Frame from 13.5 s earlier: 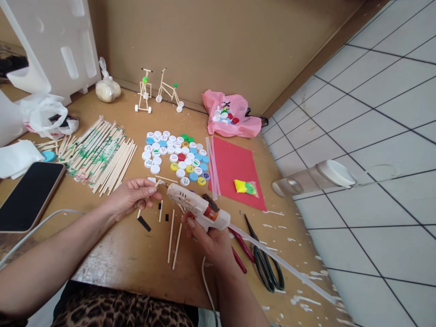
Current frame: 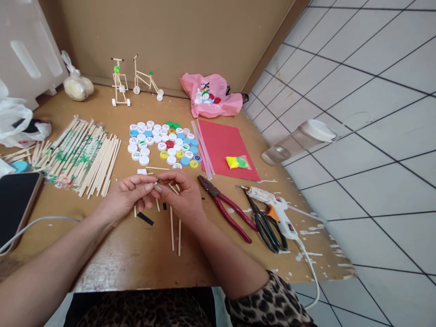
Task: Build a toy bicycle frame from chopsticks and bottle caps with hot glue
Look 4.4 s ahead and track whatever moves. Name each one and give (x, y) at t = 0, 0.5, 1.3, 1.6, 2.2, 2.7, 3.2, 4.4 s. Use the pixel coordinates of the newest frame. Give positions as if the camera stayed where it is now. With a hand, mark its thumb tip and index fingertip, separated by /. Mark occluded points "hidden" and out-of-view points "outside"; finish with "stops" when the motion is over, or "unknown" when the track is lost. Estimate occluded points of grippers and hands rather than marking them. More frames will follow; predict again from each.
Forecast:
short wooden chopstick piece: (155, 184) (155, 187) (157, 192) (157, 191) (156, 191) (157, 194) (156, 191) (158, 189)
small black strip piece: (158, 182) (159, 186) (161, 192) (161, 190) stops
left hand: (160, 185)/(158, 182) (160, 190)/(158, 187) (162, 194)/(159, 193) (162, 191)/(157, 192) (162, 190)/(157, 192) (165, 192)/(157, 199) (162, 189)/(157, 190) (162, 191)/(156, 188)
right hand: (154, 184)/(155, 181) (158, 188)/(159, 186) (171, 189)/(164, 179) (157, 193)/(157, 190) (161, 193)/(159, 176) (157, 193)/(157, 196) (162, 189)/(161, 181) (163, 178)/(163, 191)

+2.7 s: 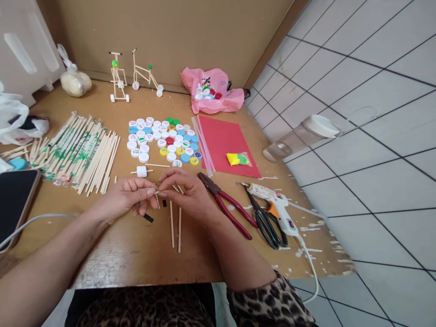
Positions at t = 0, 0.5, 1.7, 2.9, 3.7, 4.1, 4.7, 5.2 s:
short wooden chopstick piece: (157, 192) (156, 188) (158, 186) (150, 185) (151, 184) (154, 187) (152, 180) (154, 181)
left hand: (165, 189)/(157, 196) (162, 186)/(157, 187) (163, 188)/(156, 185) (156, 183)/(152, 183) (156, 179)/(151, 184) (160, 181)/(151, 187) (153, 174)/(153, 175) (155, 177)/(153, 174)
right hand: (157, 190)/(157, 193) (162, 186)/(161, 178) (163, 175)/(163, 189) (169, 177)/(158, 172) (163, 184)/(159, 170) (155, 187)/(154, 186) (154, 186)/(153, 176) (156, 182)/(155, 187)

